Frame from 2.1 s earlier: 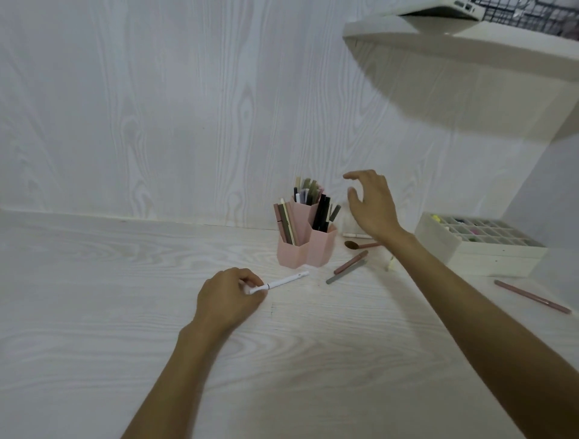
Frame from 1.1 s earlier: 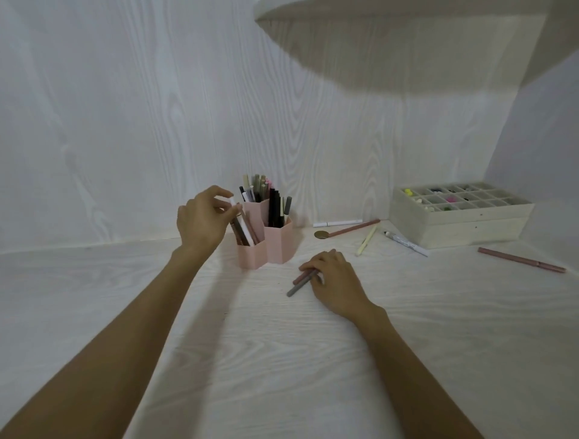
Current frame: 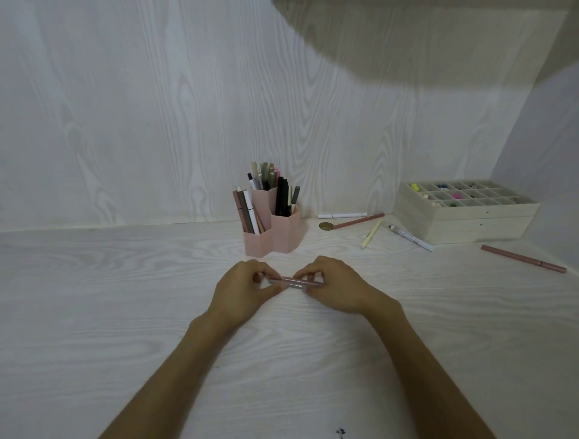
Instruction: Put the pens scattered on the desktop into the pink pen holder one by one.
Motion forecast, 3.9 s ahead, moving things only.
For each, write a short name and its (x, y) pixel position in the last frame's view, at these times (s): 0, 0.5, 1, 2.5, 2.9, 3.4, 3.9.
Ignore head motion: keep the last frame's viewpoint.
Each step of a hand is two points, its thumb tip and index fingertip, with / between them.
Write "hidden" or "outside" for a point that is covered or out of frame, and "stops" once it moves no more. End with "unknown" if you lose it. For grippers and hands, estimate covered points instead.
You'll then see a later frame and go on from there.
gray pen: (288, 284) (255, 282) (268, 292) (226, 208) (249, 211) stops
dusty pink pen: (299, 281) (318, 270) (337, 226) hidden hidden hidden hidden
left hand: (289, 284)/(282, 282) (242, 274)/(230, 265) (270, 293)/(262, 283) (229, 202)/(223, 200) (252, 213)/(247, 212) (272, 209)/(273, 223) (379, 244)/(352, 226)
right hand: (302, 282)/(291, 272) (315, 267)/(303, 258) (335, 210)/(347, 178) (324, 263)/(330, 245) (324, 261)/(331, 245) (325, 263)/(330, 246) (399, 246)/(409, 227)

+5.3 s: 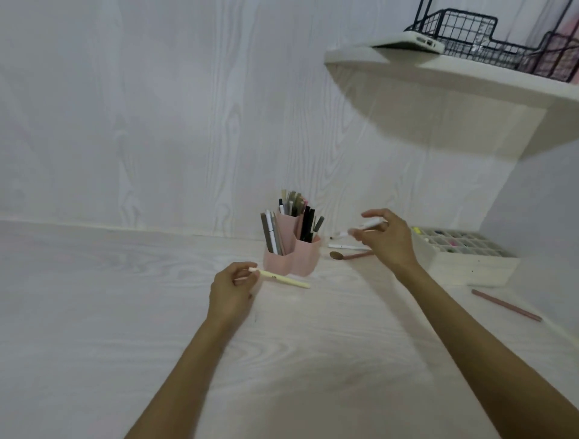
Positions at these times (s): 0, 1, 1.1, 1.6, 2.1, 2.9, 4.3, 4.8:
pale yellow pen: (280, 278) (279, 259) (282, 255) (292, 226) (285, 229) (275, 235) stops
white marker with dark tip: (358, 228) (309, 233) stops
dusty pink pen: (360, 255) (360, 255) (360, 255) (360, 255) (360, 255) (360, 255) (324, 278) (304, 165)
left hand: (255, 269)/(259, 265) (249, 258)/(250, 253) (254, 256)/(255, 251) (246, 273)/(244, 262) (253, 286)/(256, 271) (338, 276)/(341, 265) (300, 265)/(299, 255) (297, 133)/(288, 132)
right hand: (349, 231)/(360, 218) (318, 237)/(331, 232) (316, 236)/(314, 242) (289, 200)/(287, 195) (270, 226)/(275, 217) (381, 276)/(382, 262) (339, 306)/(338, 297) (336, 304)/(336, 293)

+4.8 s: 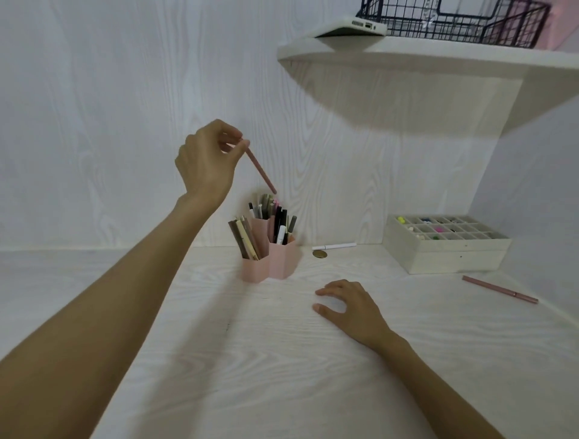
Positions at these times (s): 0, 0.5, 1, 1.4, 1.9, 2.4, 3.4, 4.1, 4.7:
dusty pink pen: (259, 167) (252, 181) hidden hidden hidden hidden hidden hidden hidden
slim white pen: (335, 245) (335, 245) (335, 245) (335, 245) (335, 245) (358, 261) (235, 292) (221, 290) (221, 288)
dusty pink pen: (499, 289) (499, 289) (499, 289) (499, 289) (499, 289) (479, 288) (308, 301) (302, 210) (279, 229)
left hand: (247, 134)/(238, 134) (248, 147)/(242, 146) (264, 201)/(262, 195) (325, 231)/(333, 223) (333, 255)/(327, 243) (348, 263)/(347, 259) (215, 294)/(225, 287) (198, 293)/(187, 276) (194, 289)/(188, 286)
right hand: (313, 305)/(315, 293) (314, 304)/(315, 293) (312, 302)/(313, 291) (384, 287)/(373, 282) (471, 282)/(483, 270) (474, 287)/(466, 282) (317, 304)/(320, 294) (313, 191)/(326, 180) (288, 237)/(285, 215)

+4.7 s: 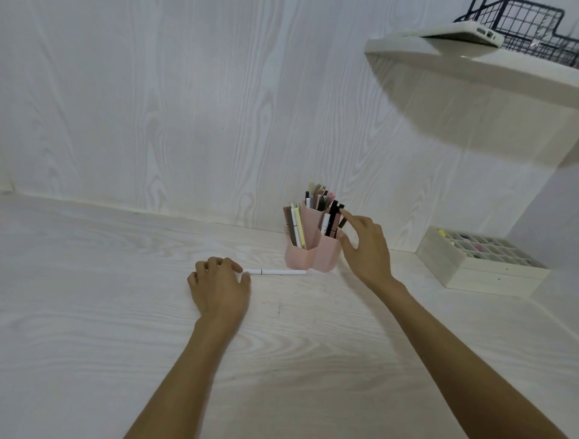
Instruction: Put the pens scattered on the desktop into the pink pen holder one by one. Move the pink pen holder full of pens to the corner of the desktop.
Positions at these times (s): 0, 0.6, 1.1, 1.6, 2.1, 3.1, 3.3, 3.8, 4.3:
pink pen holder: (313, 245) (313, 245) (313, 245) (313, 245) (313, 245) (329, 248) (373, 243) (422, 267) (423, 256)
slim white pen: (274, 272) (290, 258) (335, 221) (336, 223) stops
dusty pink pen: (337, 224) (352, 224) stops
left hand: (244, 268)/(237, 264) (269, 241)/(267, 240) (329, 182)/(320, 182) (314, 211)/(311, 205) (307, 224)/(280, 192) (322, 255)/(299, 237) (366, 249)/(344, 226) (413, 272)/(391, 252) (416, 262)/(396, 248)
right hand: (343, 232)/(342, 210) (354, 283)/(362, 270) (354, 282)/(361, 269) (355, 283)/(362, 270) (354, 284)/(361, 270) (335, 242)/(355, 225) (380, 235)/(402, 222) (428, 263)/(445, 251) (430, 253)/(453, 235)

